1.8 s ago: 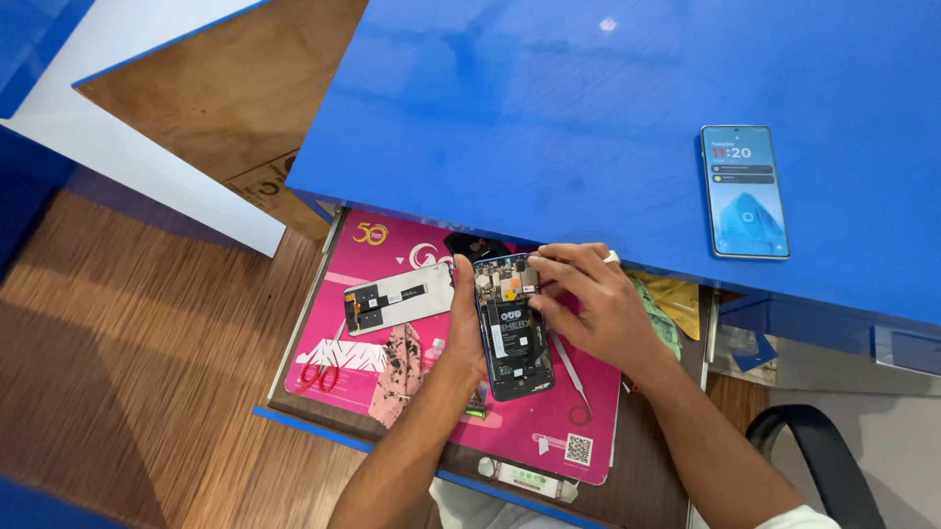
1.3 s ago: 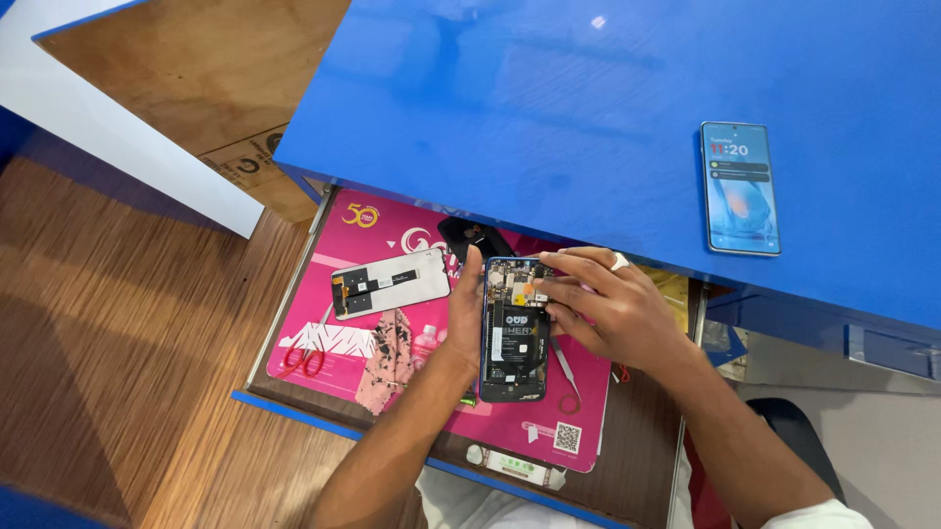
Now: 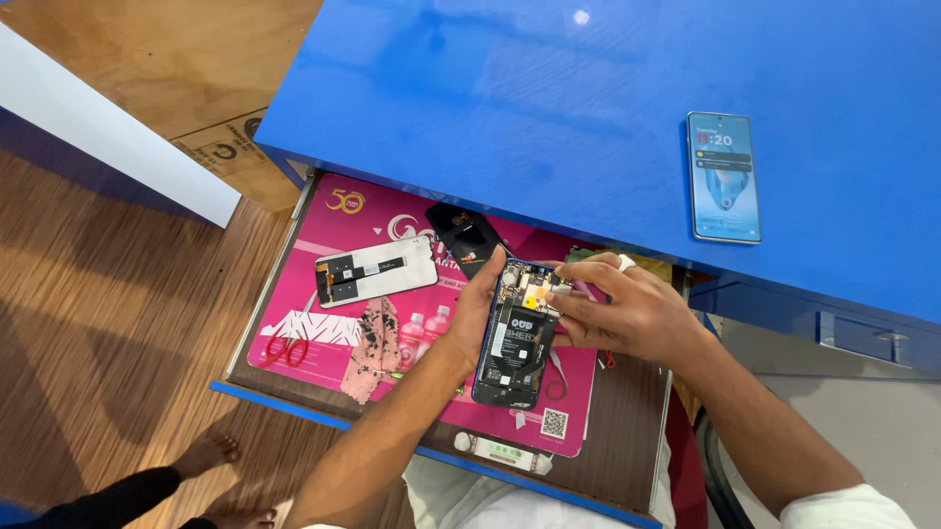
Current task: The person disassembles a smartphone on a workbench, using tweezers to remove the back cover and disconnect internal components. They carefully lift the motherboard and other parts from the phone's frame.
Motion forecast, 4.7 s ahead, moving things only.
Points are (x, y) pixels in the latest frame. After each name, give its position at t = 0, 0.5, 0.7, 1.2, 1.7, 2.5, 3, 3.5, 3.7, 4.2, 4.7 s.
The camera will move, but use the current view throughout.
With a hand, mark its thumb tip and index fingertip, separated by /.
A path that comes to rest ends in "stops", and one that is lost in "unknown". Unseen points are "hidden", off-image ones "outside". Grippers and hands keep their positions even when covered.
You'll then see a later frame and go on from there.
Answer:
left hand: (497, 247)/(555, 266) (496, 242)/(551, 270) (495, 247)/(555, 278) (509, 253)/(560, 287) (510, 252)/(565, 280) (509, 251)/(573, 274) (502, 250)/(563, 274) (497, 250)/(558, 273) (496, 247)/(556, 268) stops
right hand: (560, 341)/(552, 297) (557, 326)/(545, 299) (557, 326)/(544, 297) (570, 336)/(545, 310) (574, 330)/(541, 307) (559, 342)/(555, 321) (554, 343)/(554, 322) (552, 332)/(551, 316) (558, 328)/(553, 311) (525, 324)/(528, 292) (524, 311)/(522, 287)

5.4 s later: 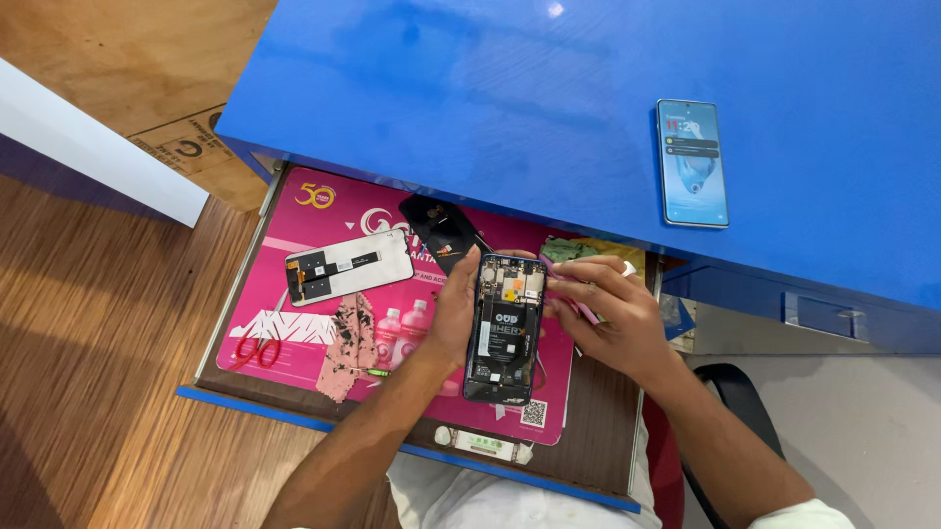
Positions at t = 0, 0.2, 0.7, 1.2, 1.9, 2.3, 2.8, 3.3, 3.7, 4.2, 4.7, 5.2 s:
left hand: (473, 247)/(531, 260) (477, 250)/(528, 260) (507, 297)/(526, 264) (516, 296)/(528, 266) (516, 301)/(529, 272) (511, 296)/(527, 263) (510, 292)/(521, 259) (508, 285)/(522, 263) (470, 254)/(517, 259) (475, 256)/(518, 262) (475, 254)/(520, 260) (448, 244)/(516, 253)
right hand: (550, 302)/(551, 282) (542, 313)/(542, 293) (537, 319)/(542, 303) (533, 316)/(536, 305) (531, 319)/(538, 309) (548, 310)/(553, 297) (533, 309)/(539, 299) (535, 317)/(542, 303) (500, 316)/(506, 302) (499, 315)/(508, 303) (502, 325)/(509, 318) (545, 304)/(545, 282)

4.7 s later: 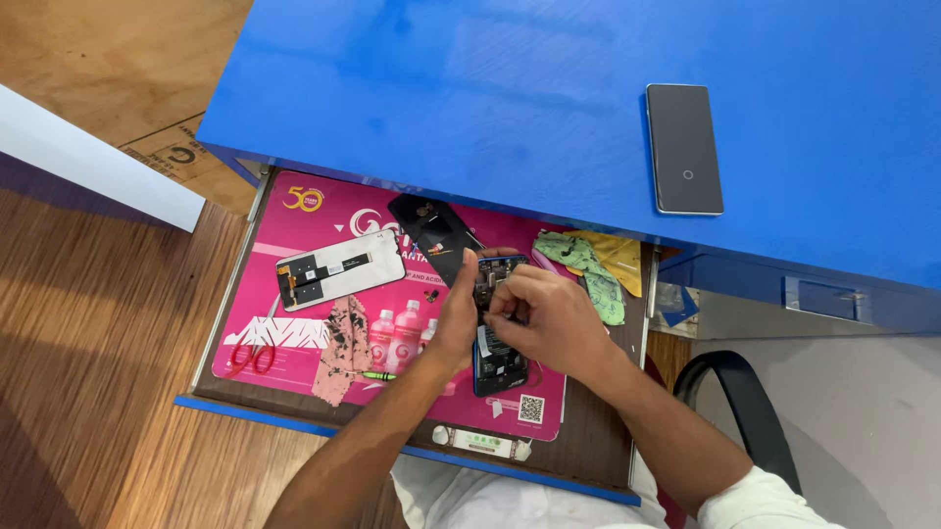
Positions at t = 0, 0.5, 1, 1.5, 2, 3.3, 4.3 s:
left hand: (466, 251)/(513, 254) (437, 242)/(507, 248) (443, 242)/(508, 247) (450, 244)/(508, 250) (478, 266)/(513, 261) (480, 275)/(513, 279) (496, 294)/(515, 251)
right hand: (495, 322)/(502, 314) (537, 300)/(536, 277) (532, 324)/(537, 311) (522, 303)/(531, 286) (527, 310)/(520, 284) (526, 323)/(508, 289) (547, 296)/(539, 274)

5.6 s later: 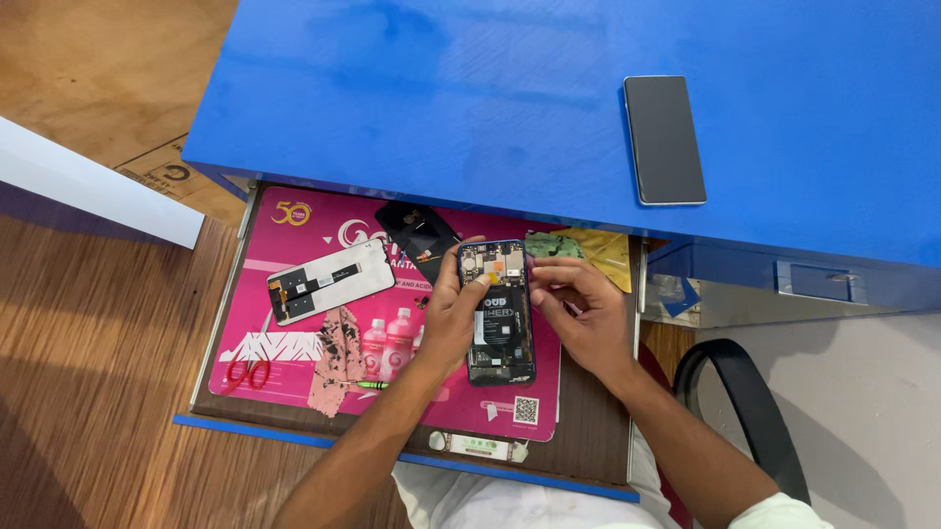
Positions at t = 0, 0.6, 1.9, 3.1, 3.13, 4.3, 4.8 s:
left hand: (485, 278)/(483, 244) (492, 300)/(486, 245) (491, 279)/(475, 232) (493, 280)/(476, 240) (494, 280)/(476, 239) (500, 290)/(489, 244) (502, 308)/(495, 241)
right hand: (536, 294)/(534, 273) (526, 287)/(531, 259) (531, 286)/(530, 277) (531, 290)/(537, 282) (532, 288)/(536, 278) (520, 296)/(517, 277) (526, 301)/(511, 284)

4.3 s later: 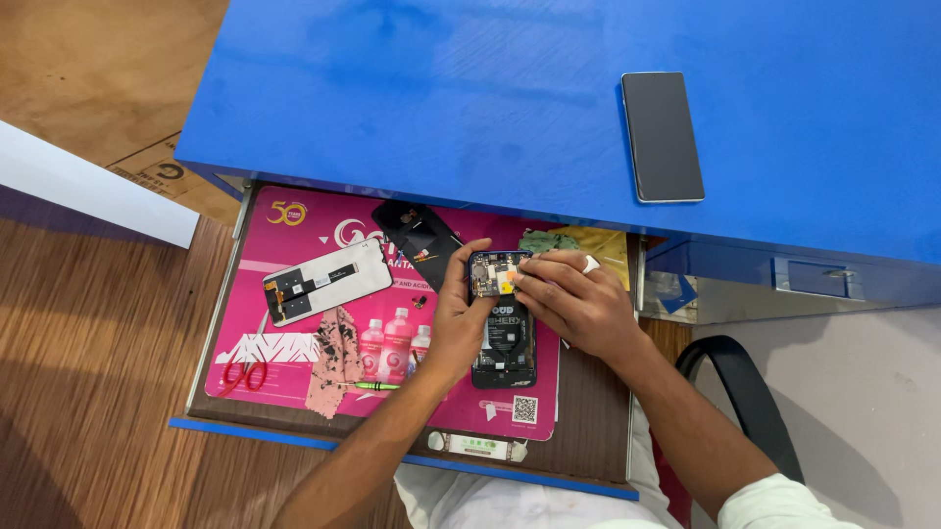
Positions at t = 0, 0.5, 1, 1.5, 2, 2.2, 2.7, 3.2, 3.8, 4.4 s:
left hand: (500, 289)/(488, 243) (502, 307)/(494, 239) (508, 313)/(494, 234) (506, 306)/(494, 238) (499, 301)/(493, 234) (490, 292)/(494, 233) (497, 313)/(495, 232) (483, 289)/(498, 235) (487, 307)/(498, 236) (491, 284)/(483, 235)
right hand: (520, 296)/(517, 277) (526, 301)/(511, 283) (528, 305)/(513, 286) (521, 296)/(514, 281) (525, 297)/(512, 280) (526, 294)/(513, 279) (527, 289)/(518, 271) (520, 291)/(518, 267) (518, 291)/(518, 269) (518, 313)/(543, 269)

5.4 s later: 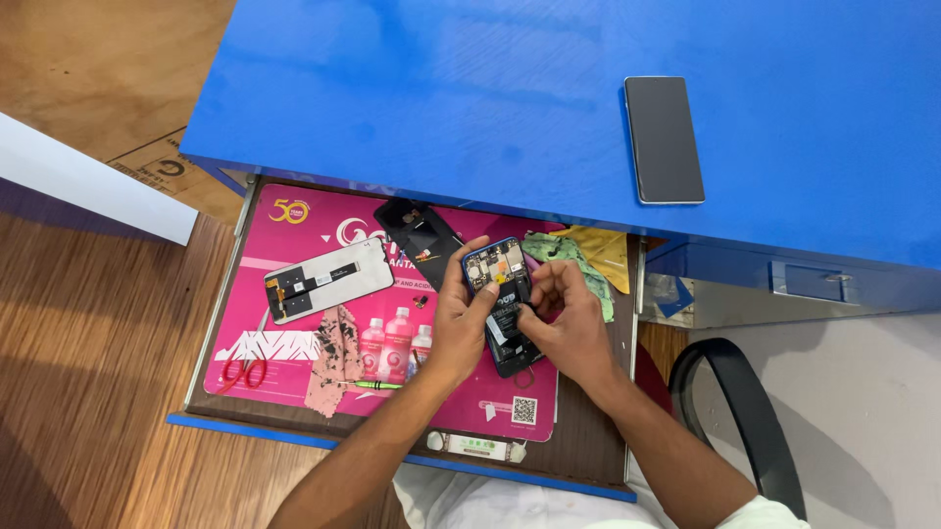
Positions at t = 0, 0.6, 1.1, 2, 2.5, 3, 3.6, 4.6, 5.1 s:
opened smartphone with exposed battery and motherboard: (506, 307) (501, 315) (504, 318) (502, 319) (510, 327) (514, 330) (517, 340) (378, 263) (425, 273)
left hand: (497, 284)/(487, 240) (489, 285)/(476, 240) (498, 288)/(487, 246) (497, 284)/(485, 246) (510, 311)/(499, 247) (507, 321)/(501, 247) (512, 329)/(512, 261) (362, 245)/(323, 212) (418, 254)/(385, 208)
right hand: (520, 310)/(537, 278) (542, 269)/(532, 258) (521, 277)/(516, 266) (543, 273)/(520, 266) (528, 296)/(530, 279) (523, 298)/(512, 270) (524, 292)/(509, 261) (553, 286)/(559, 275) (508, 340)/(526, 335)

